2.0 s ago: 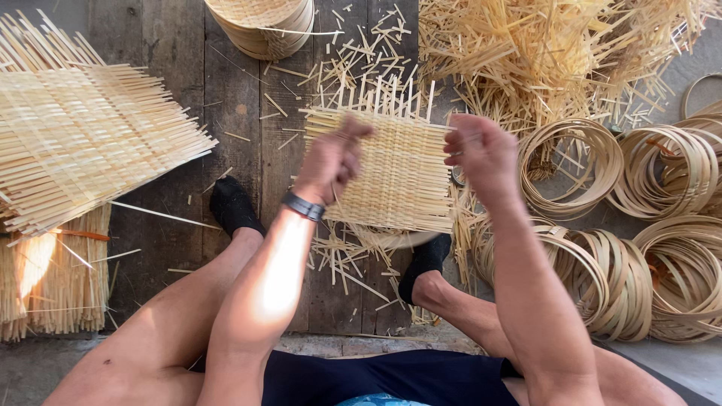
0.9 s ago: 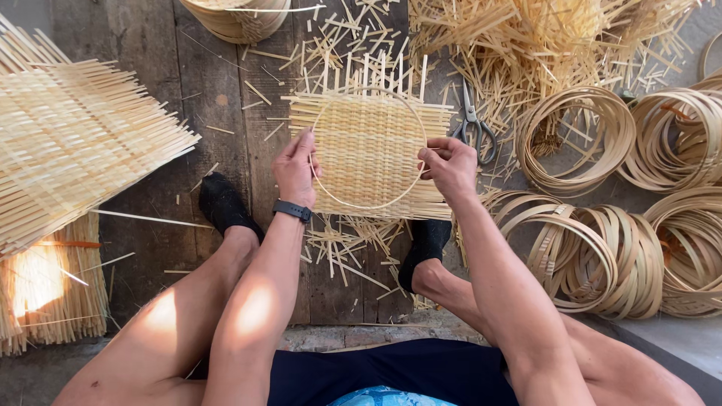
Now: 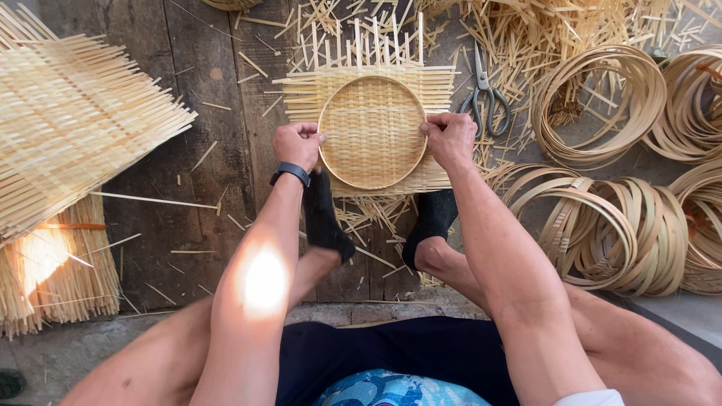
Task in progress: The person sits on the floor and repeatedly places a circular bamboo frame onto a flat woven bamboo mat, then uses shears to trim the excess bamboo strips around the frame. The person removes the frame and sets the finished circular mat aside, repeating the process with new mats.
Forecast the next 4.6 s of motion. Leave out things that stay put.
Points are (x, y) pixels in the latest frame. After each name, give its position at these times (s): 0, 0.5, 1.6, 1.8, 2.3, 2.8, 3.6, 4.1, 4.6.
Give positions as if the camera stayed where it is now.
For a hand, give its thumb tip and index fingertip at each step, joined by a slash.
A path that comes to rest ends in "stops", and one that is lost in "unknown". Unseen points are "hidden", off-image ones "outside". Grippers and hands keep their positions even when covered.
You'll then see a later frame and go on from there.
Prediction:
woven bamboo mat: (371, 131) (371, 131) (371, 109) (372, 115) (372, 125) (384, 100) (374, 109) (371, 123) (374, 121)
thin bamboo hoop: (372, 132) (371, 133) (373, 118) (372, 123) (371, 131) (381, 116) (371, 118) (369, 128) (372, 126)
round wooden mold with handle: hidden hidden hidden hidden hidden (383, 97) (371, 116) (369, 129) (372, 127)
metal shears: (485, 95) (485, 95) (485, 95) (485, 95) (485, 95) (485, 95) (473, 124) (420, 139) (431, 130)
left hand: (320, 135)/(315, 128) (320, 137)/(316, 131) (365, 66)/(365, 70) (362, 65)/(358, 76) (362, 70)/(352, 81) (369, 154)/(380, 126) (386, 143)/(355, 85) (374, 165)/(373, 98) (398, 150)/(376, 97)
right hand: (425, 125)/(430, 117) (423, 128)/(429, 122) (379, 80)/(381, 61) (384, 63)/(383, 66) (402, 81)/(404, 115) (541, 116)/(555, 130) (466, 154)/(470, 144) (406, 157)/(416, 172) (436, 148)/(462, 132)

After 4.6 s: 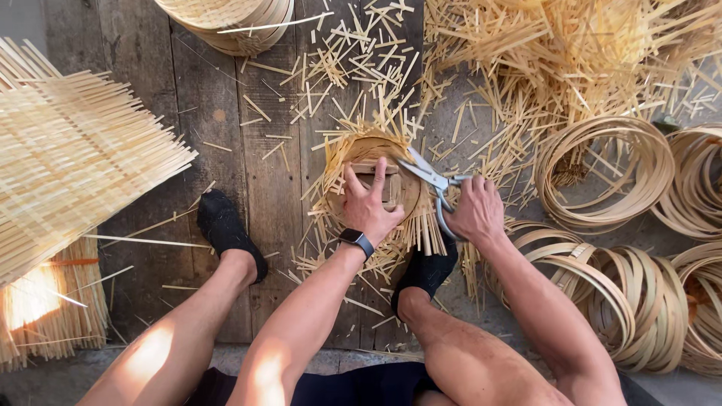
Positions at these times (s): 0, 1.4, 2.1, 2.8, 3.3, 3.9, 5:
woven bamboo mat: (373, 182) (366, 188) (369, 192) (370, 195) (364, 197) (369, 193) (374, 203)
thin bamboo hoop: (373, 182) (366, 188) (369, 192) (370, 195) (364, 197) (369, 193) (374, 203)
round wooden mold with handle: (373, 183) (367, 188) (370, 193) (371, 195) (365, 196) (369, 194) (375, 203)
metal shears: (435, 184) (441, 175) (443, 183) (428, 171) (436, 179) (442, 184) (495, 129)
left hand: (399, 206)/(378, 155) (392, 210)/(356, 157) (374, 223)/(374, 163) (390, 218)/(376, 166) (391, 222)/(385, 168) (390, 223)/(391, 177) (389, 199)/(369, 163)
right hand: (439, 204)/(468, 189) (453, 180)/(469, 173) (448, 186)/(468, 172) (449, 178)/(455, 169) (450, 176)/(457, 168) (448, 187)/(464, 165) (482, 155)/(516, 150)

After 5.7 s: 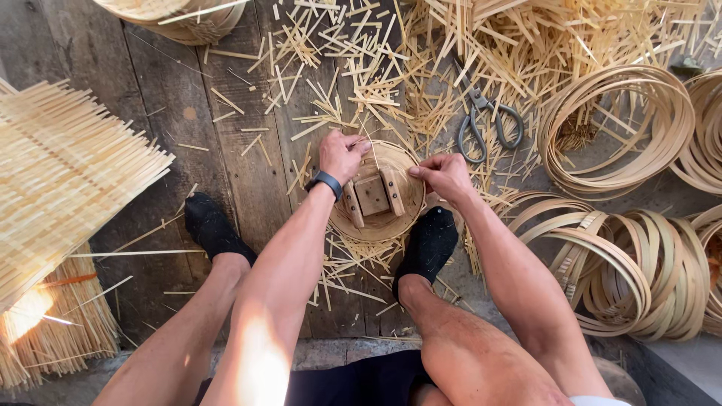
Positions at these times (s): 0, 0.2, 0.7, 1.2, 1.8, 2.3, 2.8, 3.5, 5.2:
woven bamboo mat: (375, 192) (372, 191) (371, 191) (370, 188) (360, 182) (319, 172) (313, 132) outside hidden
thin bamboo hoop: (375, 192) (372, 191) (371, 191) (370, 188) (360, 182) (319, 172) (313, 132) outside hidden
round wooden mold with handle: (373, 193) (371, 192) (369, 186) (368, 185) (379, 189) (443, 159) (454, 152) (450, 144) (311, 185)
woven bamboo mat: (54, 180) (54, 180) (54, 180) (54, 180) (54, 180) (54, 180) (54, 180) (54, 180) (197, 74)
left hand: (367, 144)/(358, 136) (327, 158)/(322, 165) (323, 180)/(318, 173) (352, 220)/(345, 211) (340, 205)/(339, 174) (275, 141)/(271, 141) (343, 183)/(348, 166) (150, 14)/outside (225, 187)/(224, 165)
right hand: (412, 170)/(418, 170) (420, 190)/(425, 186) (420, 194)/(417, 189) (408, 202)/(407, 203) (395, 179)/(373, 175) (455, 161)/(485, 150) (445, 160)/(499, 122) (445, 159)/(498, 115) (447, 162)/(407, 162)

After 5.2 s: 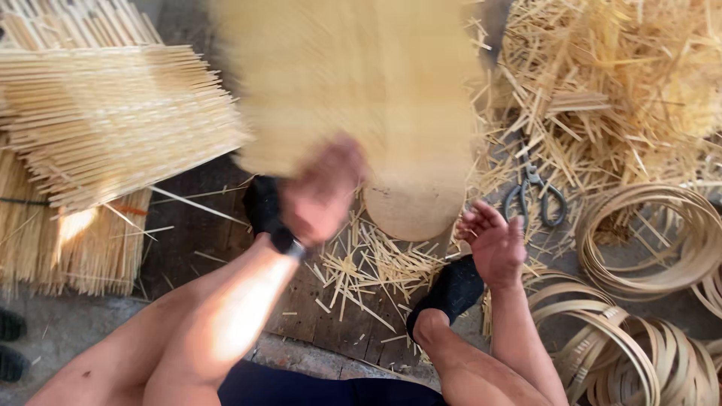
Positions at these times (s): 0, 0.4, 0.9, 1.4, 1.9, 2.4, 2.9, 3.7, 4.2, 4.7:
woven bamboo mat: (355, 85) (431, 186) (426, 189) (430, 181) (429, 190) stops
thin bamboo hoop: hidden hidden hidden (679, 241) (676, 249) (633, 206) (473, 254) (431, 201) stops
left hand: (339, 176)/(355, 158) (414, 236)/(413, 215) (403, 248)/(423, 206) (411, 246)/(431, 204) (410, 243)/(429, 203) (495, 216)/(509, 227) (405, 180)/(416, 202) (380, 186)/(381, 172) stops
right hand: (519, 219)/(479, 209) (476, 218)/(480, 202) (479, 215)/(478, 203) (608, 260)/(616, 261) (619, 237)/(621, 241) (603, 304)/(601, 296) (589, 206)/(565, 245) (484, 208)/(492, 196) (485, 204)/(491, 198) (485, 208)/(492, 203)

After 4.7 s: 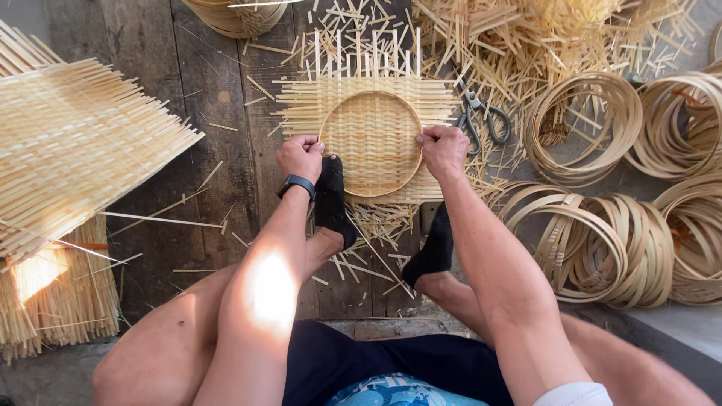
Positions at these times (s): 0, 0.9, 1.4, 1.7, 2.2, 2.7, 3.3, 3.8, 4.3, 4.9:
round wooden mold with handle: hidden hidden hidden hidden hidden hidden hidden (390, 126) (366, 142) (370, 143)
metal shears: (476, 111) (476, 111) (476, 111) (476, 111) (476, 111) (476, 111) (476, 111) (476, 111) (469, 134) (463, 135)
woven bamboo mat: (368, 138) (371, 124) (372, 122) (369, 133) (370, 138) (376, 137) (380, 144) (387, 130) (366, 145) (369, 144)
thin bamboo hoop: (371, 143) (371, 130) (371, 133) (369, 135) (370, 138) (376, 137) (380, 144) (388, 144) (366, 145) (369, 144)
left hand: (319, 143)/(314, 138) (361, 86)/(360, 78) (359, 87)/(361, 84) (360, 80)/(358, 90) (363, 81)/(352, 101) (325, 81)/(318, 78) (329, 110)/(313, 94) (377, 168)/(388, 170) (392, 156)/(336, 116) (390, 167)/(349, 116)
right hand: (420, 136)/(425, 130) (355, 171)/(348, 134) (355, 155)/(352, 121) (379, 81)/(379, 84) (398, 87)/(404, 119) (337, 81)/(349, 85) (376, 47)/(379, 56) (500, 168)/(505, 167) (469, 163)/(478, 153) (440, 150)/(436, 149)

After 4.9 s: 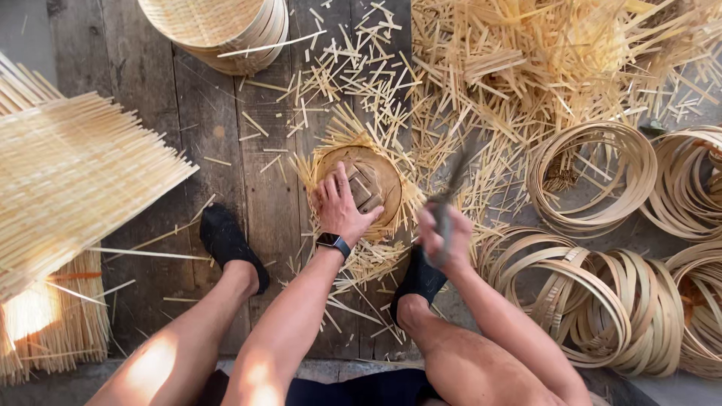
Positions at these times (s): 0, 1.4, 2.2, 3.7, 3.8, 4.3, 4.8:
round wooden mold with handle: (358, 187) (363, 199) (366, 201) (356, 194) stops
metal shears: (447, 203) (428, 178) (426, 181) (429, 178) (424, 177) (425, 175) (437, 175)
woven bamboo mat: (358, 187) (363, 201) (364, 202) (356, 194) stops
thin bamboo hoop: (358, 187) (363, 201) (364, 202) (356, 194) stops
left hand: (379, 211)/(336, 160) (359, 230)/(377, 172) (355, 217)/(377, 175) (381, 208)/(327, 169) (384, 211)/(340, 168) (372, 223)/(350, 163) (391, 213)/(364, 171)
right hand: (425, 211)/(423, 206) (436, 184)/(454, 171) (443, 188)/(454, 176) (435, 185)/(451, 173) (426, 188)/(451, 158) (443, 182)/(454, 162) (438, 182)/(453, 171)

